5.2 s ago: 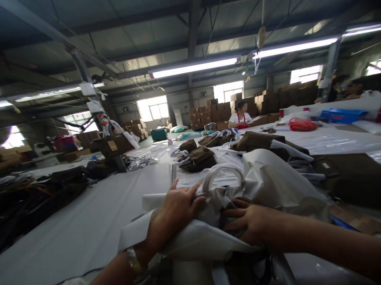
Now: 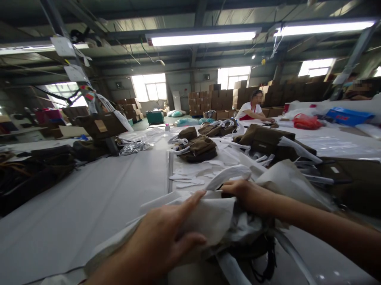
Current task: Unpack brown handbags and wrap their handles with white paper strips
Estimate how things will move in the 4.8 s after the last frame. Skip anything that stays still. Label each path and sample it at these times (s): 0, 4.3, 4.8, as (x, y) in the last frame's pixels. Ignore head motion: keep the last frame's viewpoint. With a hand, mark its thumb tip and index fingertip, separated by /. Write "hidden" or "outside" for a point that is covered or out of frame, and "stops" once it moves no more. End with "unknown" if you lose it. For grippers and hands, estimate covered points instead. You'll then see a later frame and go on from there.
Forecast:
brown handbag with white-wrapped handles: (241, 249) (202, 227) (196, 228)
left hand: (198, 227)/(201, 193) (249, 268)/(250, 255) unknown

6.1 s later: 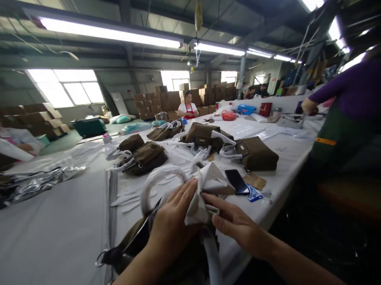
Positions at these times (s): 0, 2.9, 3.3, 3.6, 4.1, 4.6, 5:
brown handbag with white-wrapped handles: (155, 249) (190, 221) (179, 230) (171, 261) (173, 265) (172, 271) (170, 270)
crumpled white stuffing paper: (205, 194) hidden hidden hidden hidden hidden (155, 274)
left hand: (201, 217)/(197, 181) (187, 219)/(173, 236) (196, 225)/(192, 230) (185, 257)/(189, 233) (207, 232)/(204, 211) (200, 218)/(203, 211) (193, 224)/(196, 225)
right hand: (214, 218)/(197, 195) (193, 239)/(178, 245) (196, 234)/(196, 227) (203, 220)/(199, 207) (206, 207)/(201, 214) (201, 211)/(198, 215) (197, 204)/(193, 211)

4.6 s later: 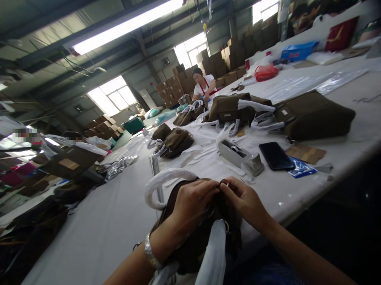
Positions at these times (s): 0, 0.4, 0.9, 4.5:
brown handbag with white-wrapped handles: (196, 230) (196, 229) (197, 218) hidden
left hand: (219, 193)/(223, 187) (214, 198)/(217, 199) (141, 240)/(145, 250) unknown
right hand: (221, 187)/(220, 190) (217, 180)/(215, 187) (229, 164)/(230, 169) (209, 213)/(202, 219)

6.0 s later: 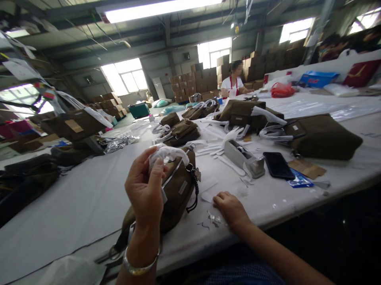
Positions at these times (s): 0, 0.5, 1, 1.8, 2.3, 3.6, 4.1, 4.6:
brown handbag with white-wrapped handles: (170, 190) (186, 191) (185, 191) (190, 200) (185, 205) hidden hidden (187, 206)
white serrated paper strip: (210, 194) (220, 210) (236, 235) (194, 166) (210, 169) (193, 156) (185, 159) (177, 161)
left hand: (162, 160)/(155, 150) (173, 151)/(171, 143) (171, 153)/(170, 145) (172, 155)/(178, 154) (184, 153)/(186, 153) unknown
right hand: (216, 206)/(215, 205) (219, 206)/(215, 207) (236, 241)/(225, 238) (194, 173)/(192, 176) (208, 166)/(206, 166) (190, 165)/(188, 155) (182, 169)/(185, 146) (195, 177)/(187, 173)

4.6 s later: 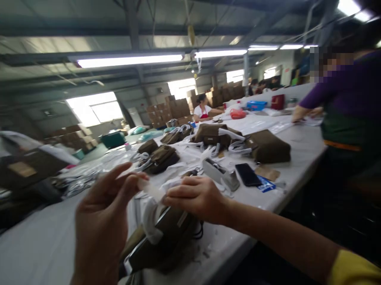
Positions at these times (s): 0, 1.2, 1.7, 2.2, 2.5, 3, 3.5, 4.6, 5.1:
brown handbag with white-wrapped handles: (167, 237) (161, 230) (158, 229) (155, 229) stops
white serrated paper strip: (152, 191) (154, 239) stops
right hand: (173, 203)/(164, 201) (214, 210)/(208, 209) (223, 203)/(219, 198) (217, 196)/(215, 200) (211, 230)/(207, 231) (230, 213)/(225, 204) (214, 220)/(211, 219) (199, 217)/(193, 215) (215, 217)/(215, 215)

